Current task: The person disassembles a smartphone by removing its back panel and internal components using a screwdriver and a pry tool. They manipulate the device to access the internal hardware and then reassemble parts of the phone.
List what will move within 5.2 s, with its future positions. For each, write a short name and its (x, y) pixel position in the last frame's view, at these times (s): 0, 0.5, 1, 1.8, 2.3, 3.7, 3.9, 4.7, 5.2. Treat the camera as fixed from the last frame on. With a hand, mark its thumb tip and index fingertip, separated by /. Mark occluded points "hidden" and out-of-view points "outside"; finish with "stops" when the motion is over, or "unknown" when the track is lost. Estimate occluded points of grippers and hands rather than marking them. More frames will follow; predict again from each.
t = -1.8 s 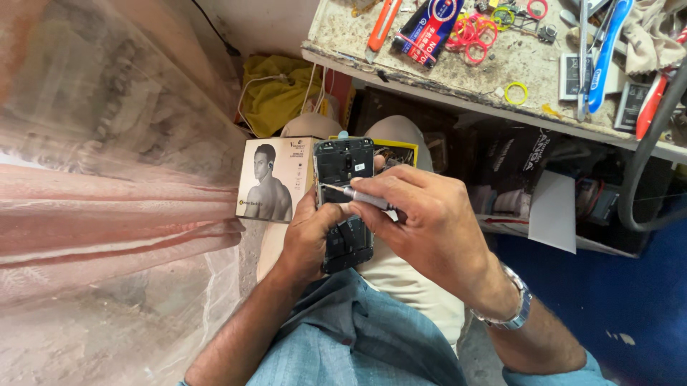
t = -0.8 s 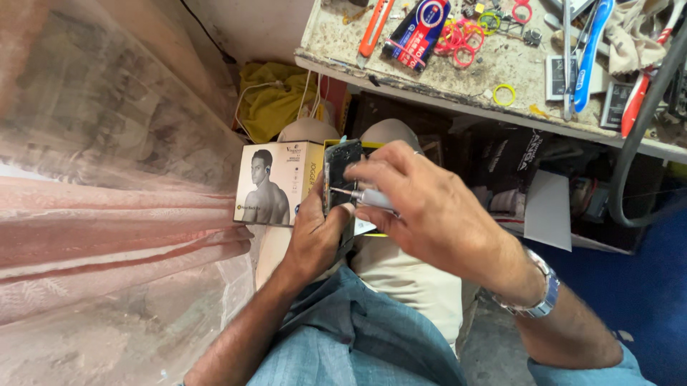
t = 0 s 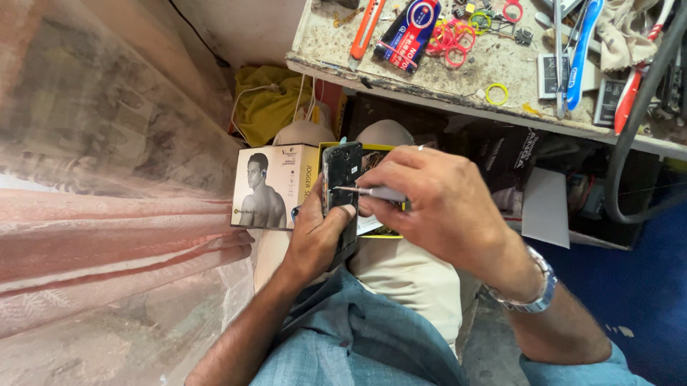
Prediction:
small silver screwdriver: (379, 193) (540, 80) (485, 117) (404, 172) (410, 178) (398, 174) (399, 172) (530, 76) (466, 118)
left hand: (347, 207)/(350, 173) (344, 209)/(369, 160) (344, 204)/(370, 156) (351, 211)/(371, 172) (349, 195)/(370, 168) (353, 201)/(356, 170) (354, 202)/(357, 168) stops
right hand: (365, 206)/(370, 183) (517, 74)/(515, 63) (513, 45)/(526, 42) (388, 176)/(391, 159) (397, 198)/(397, 154) (384, 191)/(389, 151) (383, 186)/(391, 151) (508, 78)/(505, 61) (514, 46)/(518, 37)

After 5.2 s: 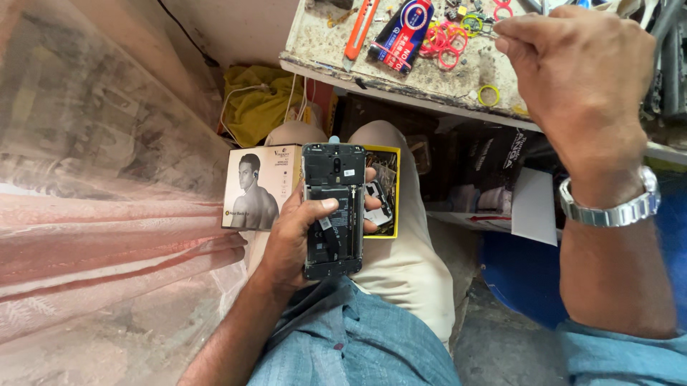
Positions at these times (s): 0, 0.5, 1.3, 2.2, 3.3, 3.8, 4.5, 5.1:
small silver screwdriver: (461, 118) (400, 159) (376, 174) (384, 172) hidden (393, 160) (387, 169) (389, 167)
left hand: (334, 202)/(353, 165) (338, 209)/(352, 173) (346, 210)/(350, 176) (344, 210)/(343, 163) (336, 212)/(356, 169) (338, 212)/(352, 172) (344, 212)/(346, 162) (345, 210)/(350, 168)
right hand: (507, 46)/(510, 37) (382, 173)/(381, 146) (361, 182)/(360, 160) (364, 181)/(365, 146) (506, 56)/(513, 26) (387, 171)/(382, 142) (369, 183)/(378, 158) (371, 181)/(370, 142)

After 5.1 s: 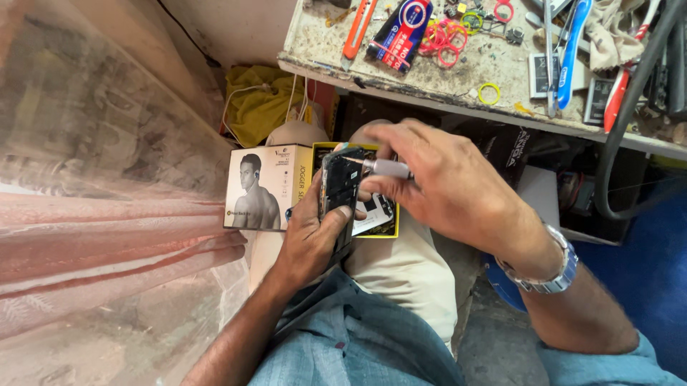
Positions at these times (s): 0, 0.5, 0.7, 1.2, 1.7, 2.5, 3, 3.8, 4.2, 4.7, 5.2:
small silver screwdriver: (386, 167) (431, 141) (411, 161) (401, 163) (392, 170) (393, 167) (394, 167) (526, 67) (470, 113) (401, 170) (396, 166)
right hand: (368, 181)/(367, 142) (412, 156)/(412, 133) (398, 172)/(401, 147) (381, 170)/(390, 154) (373, 177)/(389, 166) (378, 178)/(381, 146) (380, 176)/(384, 149) (502, 63)/(511, 59) (483, 103)/(480, 60) (384, 179)/(382, 158) (377, 170)/(396, 163)

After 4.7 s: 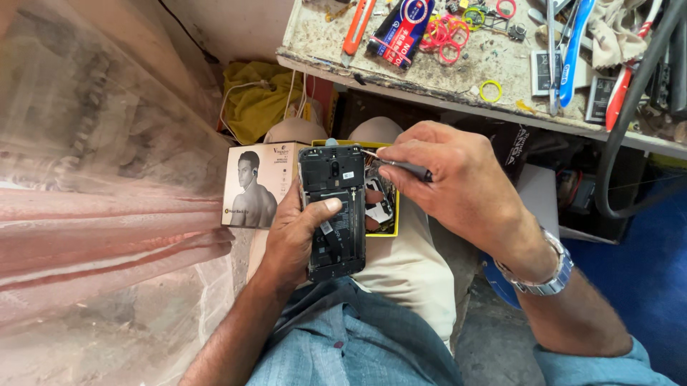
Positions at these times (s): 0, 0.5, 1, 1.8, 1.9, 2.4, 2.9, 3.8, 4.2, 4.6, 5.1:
opened black smartphone: (334, 212) (337, 210) (340, 208) (339, 210) (337, 210) (340, 216) (342, 220) (338, 218) (340, 221) (340, 222) (345, 229)
small silver screwdriver: (401, 166) (397, 163) (403, 162) (412, 161) (417, 158) (381, 172) (359, 186) (384, 185) (387, 176) (392, 181) (360, 218)
left hand: (336, 204)/(346, 165) (344, 205)/(343, 160) (346, 205)/(345, 162) (344, 203)/(348, 169) (341, 202)/(346, 170) (339, 205)/(348, 170) (326, 203)/(348, 168) (301, 178)/(328, 139) (305, 184)/(332, 146) (306, 184)/(334, 147) (316, 189)/(355, 174)
right hand: (384, 175)/(382, 154) (377, 167)/(397, 160) (382, 166)/(395, 136) (392, 170)/(402, 150) (399, 167)/(409, 147) (362, 197)/(357, 152) (363, 193)/(352, 157) (370, 197)/(370, 153) (379, 191)/(382, 159) (366, 208)/(369, 160) (373, 196)/(342, 151)

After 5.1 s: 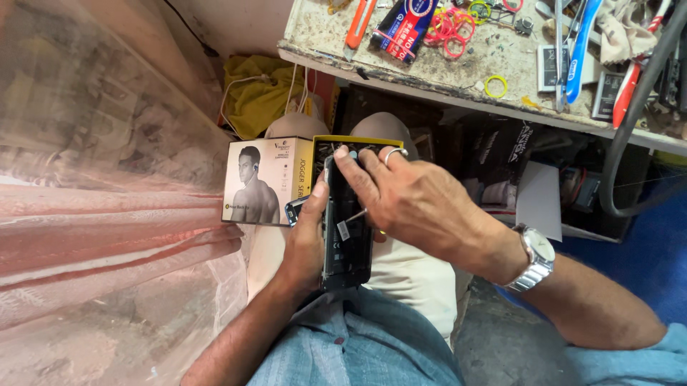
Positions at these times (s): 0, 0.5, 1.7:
small silver screwdriver: (365, 212) (362, 221) (391, 203)
left hand: (320, 182)/(360, 167) (324, 183)/(350, 153) (303, 171)/(320, 134)
right hand: (379, 190)/(348, 144) (374, 197)/(347, 153) (372, 212)/(379, 188)

